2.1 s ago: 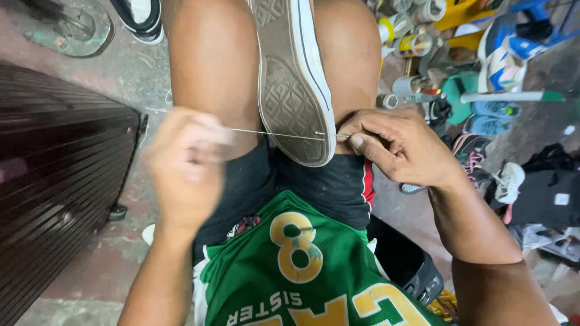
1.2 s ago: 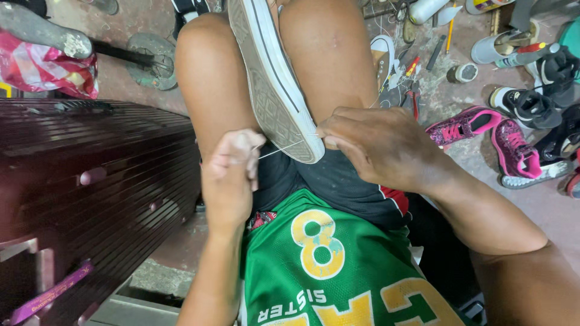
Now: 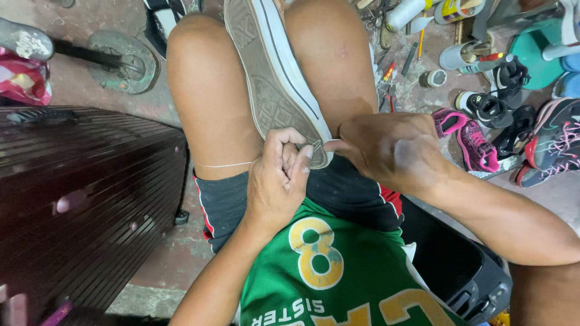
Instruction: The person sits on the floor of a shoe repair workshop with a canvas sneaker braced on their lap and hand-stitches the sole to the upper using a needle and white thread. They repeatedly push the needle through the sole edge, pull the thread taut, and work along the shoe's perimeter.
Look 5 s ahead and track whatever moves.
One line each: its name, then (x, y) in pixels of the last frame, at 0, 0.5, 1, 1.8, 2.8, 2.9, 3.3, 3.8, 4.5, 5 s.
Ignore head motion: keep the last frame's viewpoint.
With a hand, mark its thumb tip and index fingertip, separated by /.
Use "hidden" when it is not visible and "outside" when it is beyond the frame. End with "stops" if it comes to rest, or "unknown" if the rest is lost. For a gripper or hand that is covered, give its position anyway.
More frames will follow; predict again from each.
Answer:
stitching awl with brass-coloured handle: (331, 143) (392, 134) (365, 149) (415, 175) (501, 65) (509, 54) (430, 99) (341, 149) (337, 152) (371, 162)
white stitching thread: (310, 147) (347, 137) (352, 136) (353, 164) (367, 130) (353, 134) (340, 147) (300, 148) (253, 166) (289, 146)
left hand: (309, 152)/(298, 140) (327, 156)/(289, 126) (355, 158)/(355, 140) (316, 172)/(325, 129) (350, 171)/(314, 105) (353, 169)/(316, 101) (309, 169)/(292, 129) (266, 166)/(267, 157) (177, 177)/(157, 207) (279, 160)/(255, 133)
right hand: (335, 150)/(364, 145) (384, 133)/(409, 134) (375, 158)/(396, 150) (378, 183)/(382, 179) (513, 50)/(509, 41) (469, 93)/(464, 71) (371, 149)/(359, 119) (306, 162)/(318, 123) (306, 156)/(316, 124) (344, 188)/(350, 112)

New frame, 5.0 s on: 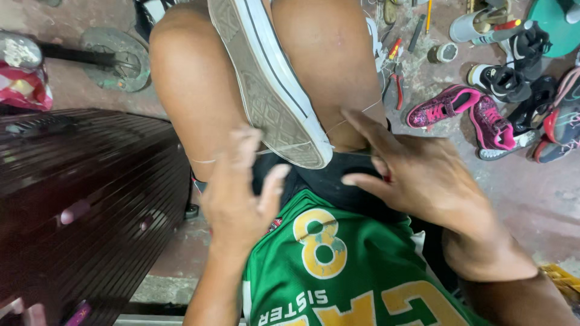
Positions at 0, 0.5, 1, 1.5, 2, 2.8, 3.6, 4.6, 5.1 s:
canvas sneaker with brown sole and white rim: (266, 80) (265, 63) (273, 75) (268, 67) (267, 68) (264, 67) (260, 63) (259, 67) (265, 79)
stitching awl with brass-coloured handle: (373, 158) (324, 140) (383, 145) hidden hidden (339, 140) (340, 124) (349, 112) (356, 121)
white stitching thread: (285, 148) (298, 141) (289, 147) (328, 143) (342, 123) (218, 132) (218, 132) (218, 132) (256, 151)
left hand: (276, 162)/(248, 137) (292, 139)/(276, 162) (265, 149)/(267, 150) (313, 147)/(280, 154) (318, 153)/(280, 147) (318, 151)/(278, 148) (320, 144)/(280, 134) (305, 146)/(279, 119) (167, 173)/(168, 175)
right hand: (346, 186)/(348, 106) (306, 157)/(308, 115) (351, 148)/(357, 130) (366, 112)/(368, 127) (392, 108)/(375, 98) (354, 148)/(331, 128) (357, 119)/(339, 114) (332, 116)/(334, 115) (338, 126)/(337, 125)

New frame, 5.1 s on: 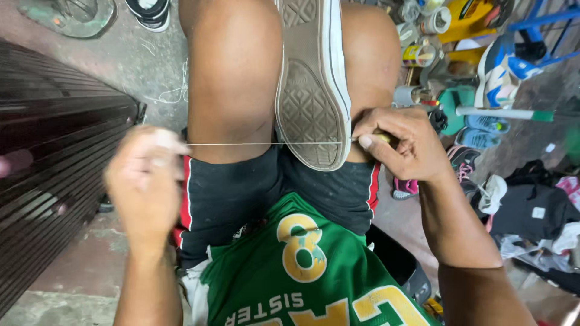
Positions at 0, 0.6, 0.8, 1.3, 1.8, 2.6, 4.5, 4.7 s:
canvas sneaker with brown sole and white rim: (312, 77) (312, 77) (312, 77) (312, 74) (307, 75) (309, 66) (332, 66) (338, 64)
stitching awl with brass-coloured handle: (381, 138) (378, 144) (360, 146) (353, 144) (347, 145) (400, 140) hidden hidden
white stitching thread: (263, 144) (292, 152) (302, 145) (317, 143) (311, 145) (344, 140) (362, 122) (353, 133)
left hand: (176, 141)/(174, 145) (244, 158)/(248, 167) (275, 145)/(284, 140) (327, 151)/(328, 137) (314, 150)/(311, 138) (346, 154)/(322, 114) (372, 175)/(375, 105) (378, 173)/(374, 98)
right hand: (363, 138)/(361, 137) (364, 145)/(358, 142) (365, 149)/(360, 144) (366, 156)/(358, 141) (359, 154)/(358, 146) (391, 134)/(414, 145) (507, 108)/(506, 90) (409, 148)/(407, 121)

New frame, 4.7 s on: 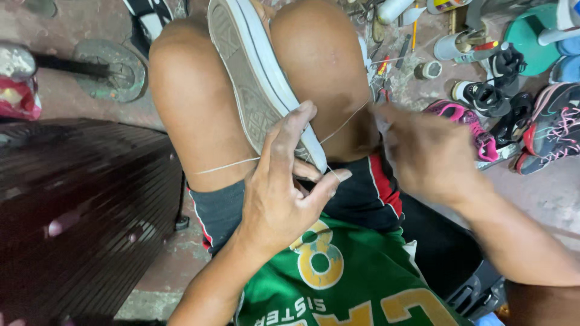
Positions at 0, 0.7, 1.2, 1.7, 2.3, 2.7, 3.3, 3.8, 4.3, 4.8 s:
canvas sneaker with brown sole and white rim: (259, 81) (260, 89) (258, 88) (259, 87) (270, 84) (267, 85) stops
stitching awl with brass-coloured handle: hidden (338, 158) (331, 156) (329, 149) (338, 153) (345, 155) (351, 148) (363, 148) (374, 149) (336, 151)
white stitching thread: (340, 129) (278, 167) (272, 156) (253, 165) (291, 147) (290, 151) (296, 143) (340, 141) (305, 149) (243, 160)
left hand: (343, 176)/(299, 105) (197, 194)/(224, 208) (235, 170)/(201, 196) (192, 185)/(170, 215) (240, 154)/(213, 187) (257, 157)/(224, 187) (272, 132)/(245, 170) (278, 125)/(264, 163) (273, 135)/(250, 173) (146, 151)/(144, 186)
right hand: (399, 133)/(387, 103) (302, 174)/(311, 129) (299, 158)/(304, 124) (298, 162)/(306, 126) (339, 156)/(354, 121) (308, 176)/(322, 127) (313, 172)/(321, 126) (399, 136)/(394, 129) (347, 177)/(360, 122) (304, 159)/(311, 121)

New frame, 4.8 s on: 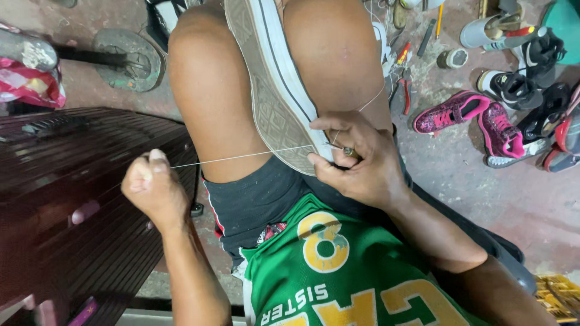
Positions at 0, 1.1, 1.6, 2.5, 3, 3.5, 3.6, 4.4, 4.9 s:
canvas sneaker with brown sole and white rim: (277, 81) (278, 79) (282, 86) (278, 73) (283, 76) (281, 76) (280, 76) (269, 74) (255, 83)
stitching awl with brass-coloured handle: (346, 150) (335, 140) (407, 137) (402, 145) (399, 150) (377, 152) (378, 152) (360, 138) (342, 132)
white stitching thread: (254, 154) (292, 137) (350, 140) (342, 135) (300, 142) (355, 115) stops
left hand: (160, 145)/(158, 178) (268, 129)/(256, 161) (300, 157)/(289, 150) (301, 152)/(276, 153) (262, 151)/(247, 143) (325, 156)/(298, 138) (322, 156)/(297, 138) (321, 147)/(293, 131) (314, 148)/(283, 124)
right hand: (314, 157)/(322, 119) (310, 165)/(315, 109) (376, 137)/(382, 140) (392, 104)/(388, 118) (374, 147)/(364, 129) (356, 150)/(337, 134) (356, 150)/(336, 133) (352, 132)/(336, 122) (352, 131)/(334, 123)

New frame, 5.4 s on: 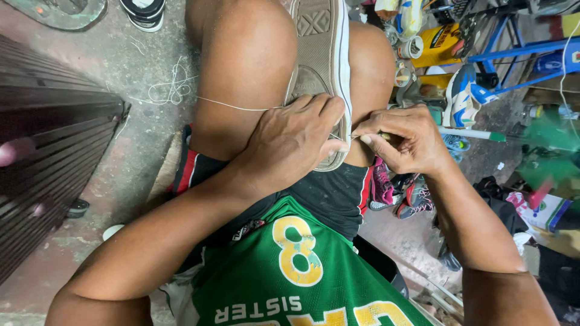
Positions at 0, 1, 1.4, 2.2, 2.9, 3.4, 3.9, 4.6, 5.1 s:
canvas sneaker with brown sole and white rim: (319, 71) (336, 84) (346, 86) (337, 80) (349, 75) (381, 74) (380, 77) (366, 76) (358, 78)
stitching awl with brass-coloured handle: (381, 136) (382, 141) (372, 145) (361, 144) (394, 146) (381, 156) (434, 170) hidden hidden
white stitching thread: (236, 107) (302, 147) (324, 144) (318, 148) (342, 146) (342, 131) (347, 165) (368, 133) (341, 152)
left hand: (345, 149)/(335, 116) (286, 145)/(280, 151) (334, 132)/(338, 124) (331, 142)/(331, 128) (362, 155)/(355, 119) (380, 153)/(394, 144) (375, 162)/(406, 116) (379, 174)/(394, 107) (351, 159)/(366, 123)
right hand: (367, 137)/(361, 132) (369, 142)/(365, 140) (376, 147)/(371, 140) (358, 152)/(374, 145) (392, 140)/(408, 147) (381, 170)/(389, 159) (406, 172)/(412, 165) (466, 127)/(473, 114) (404, 154)/(396, 128)

